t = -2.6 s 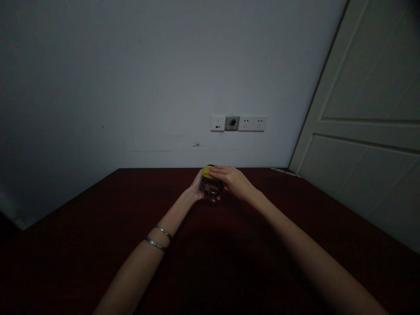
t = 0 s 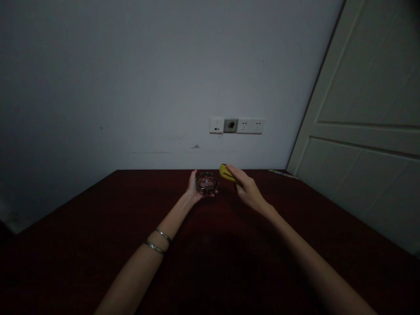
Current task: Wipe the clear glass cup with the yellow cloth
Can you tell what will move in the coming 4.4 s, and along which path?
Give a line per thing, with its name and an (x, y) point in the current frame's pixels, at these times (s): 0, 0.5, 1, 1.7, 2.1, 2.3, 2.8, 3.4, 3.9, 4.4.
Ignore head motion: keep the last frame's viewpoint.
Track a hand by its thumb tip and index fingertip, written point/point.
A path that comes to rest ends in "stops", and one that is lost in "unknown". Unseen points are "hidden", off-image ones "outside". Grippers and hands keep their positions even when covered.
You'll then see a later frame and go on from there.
clear glass cup: (207, 183) (208, 186) (208, 189) (208, 193) (209, 196) (208, 196) (213, 177) (208, 178) (207, 182) (206, 183)
yellow cloth with black trim: (227, 173) (227, 169) (232, 172) (233, 198) (231, 201) (228, 202) (227, 186) (229, 188) (229, 166) (211, 174)
left hand: (198, 171)/(214, 177) (201, 170)/(220, 177) (201, 170)/(220, 178) (203, 171)/(222, 183) (206, 172)/(222, 188) (205, 173)/(217, 188) (205, 169)/(221, 176) (200, 170)/(213, 176) (201, 168)/(214, 179) (201, 169)/(211, 181)
right hand: (239, 185)/(225, 166) (232, 172)/(225, 160) (237, 172)/(231, 167) (218, 183)/(214, 188) (215, 188)/(216, 194) (214, 189)/(218, 194) (222, 170)/(225, 178) (220, 166)/(220, 174) (224, 162)/(225, 158) (210, 179)/(204, 168)

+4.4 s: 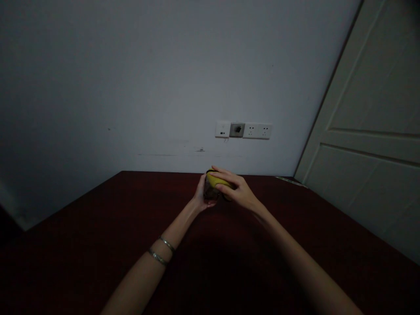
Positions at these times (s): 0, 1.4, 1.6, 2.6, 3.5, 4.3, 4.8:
right hand: (217, 186)/(210, 174) (212, 188)/(208, 176) (215, 181)/(214, 169) (218, 179)/(217, 168) (218, 178)/(217, 168) (217, 180)/(216, 169) (213, 192)/(205, 184)

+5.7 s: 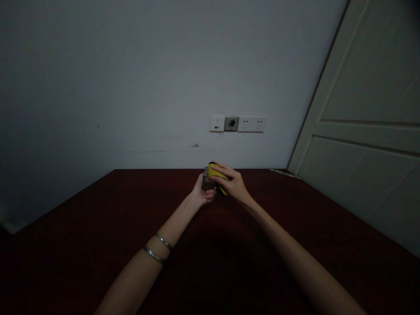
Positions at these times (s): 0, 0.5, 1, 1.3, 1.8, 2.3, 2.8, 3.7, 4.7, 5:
clear glass cup: (209, 180) (208, 180) (209, 178) (213, 176) (217, 173) (217, 174) (213, 172) (214, 174) (217, 171) (212, 171)
yellow cloth with black trim: (219, 176) (215, 173) (220, 174) (223, 171) (232, 175) (231, 177) (220, 165) (219, 166) (228, 168) (218, 166)
left hand: (204, 174)/(211, 181) (207, 174)/(211, 181) (209, 172)/(213, 180) (208, 169)/(218, 182) (221, 192)/(218, 159) (221, 191)/(221, 166) (222, 185)/(220, 163) (223, 187)/(219, 162) (226, 184)/(219, 163) (223, 181)/(216, 163)
right hand: (213, 178)/(210, 167) (213, 180)/(209, 170) (209, 192)/(212, 160) (211, 187)/(216, 157) (222, 168)/(222, 158) (221, 166)/(219, 165) (219, 169)/(213, 160) (215, 173)/(210, 161) (220, 162)/(217, 155) (213, 174)/(209, 162)

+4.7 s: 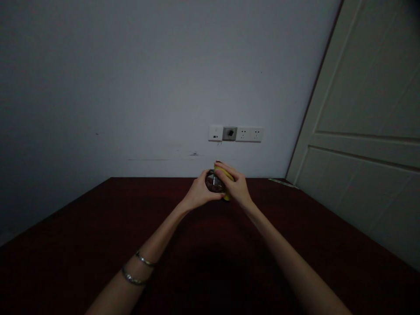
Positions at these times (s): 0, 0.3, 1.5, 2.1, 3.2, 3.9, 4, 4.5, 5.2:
yellow cloth with black trim: (225, 179) (215, 176) (226, 181) (227, 181) (230, 177) (220, 177) (217, 174) stops
right hand: (217, 172)/(214, 164) (210, 184)/(205, 172) (221, 170)/(217, 162) (222, 169)/(217, 161) (216, 183)/(222, 160) (218, 177)/(213, 163) (216, 180)/(210, 167) (217, 175)/(210, 166) (213, 180)/(207, 170)

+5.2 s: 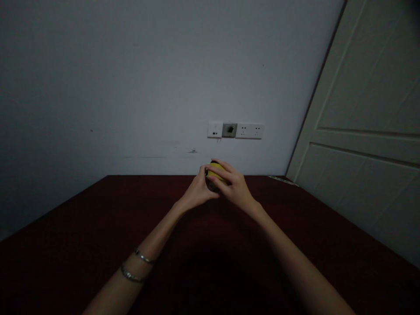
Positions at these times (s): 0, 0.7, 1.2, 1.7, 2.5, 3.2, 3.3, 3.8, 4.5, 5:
yellow cloth with black trim: (217, 171) (226, 179) (225, 179) (223, 177) (224, 173) (224, 173) (224, 170) (222, 169) (225, 173) (224, 173)
left hand: (223, 194)/(214, 169) (226, 194)/(214, 167) (225, 188)/(213, 167) (225, 186)/(213, 167) stops
right hand: (213, 177)/(207, 166) (221, 166)/(216, 159) (221, 165)/(217, 158) (219, 166)/(214, 158) (217, 167)/(215, 158) (217, 167)/(214, 158) (216, 170)/(213, 160) (215, 171)/(212, 160) (217, 167)/(214, 159) (218, 176)/(214, 167)

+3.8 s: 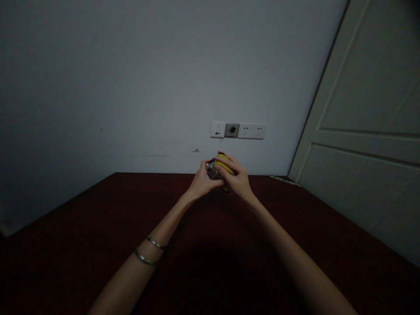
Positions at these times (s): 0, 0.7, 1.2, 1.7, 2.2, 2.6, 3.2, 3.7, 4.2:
yellow cloth with black trim: (224, 166) (226, 171) (225, 170) (226, 171) (224, 172) (231, 170) (226, 174) stops
left hand: (226, 181)/(214, 162) (228, 181)/(215, 165) (227, 179)/(216, 168) (227, 178)/(220, 171) (223, 174)/(224, 174) (222, 185)/(221, 174) (223, 191)/(217, 170) (224, 187)/(216, 164) (224, 186)/(216, 165)
right hand: (218, 168)/(214, 158) (220, 165)/(216, 157) (220, 173)/(216, 164) (220, 174)/(216, 165) (216, 186)/(216, 157) (219, 177)/(225, 154) (217, 172)/(218, 158) (220, 167)/(214, 161) (219, 166)/(214, 160)

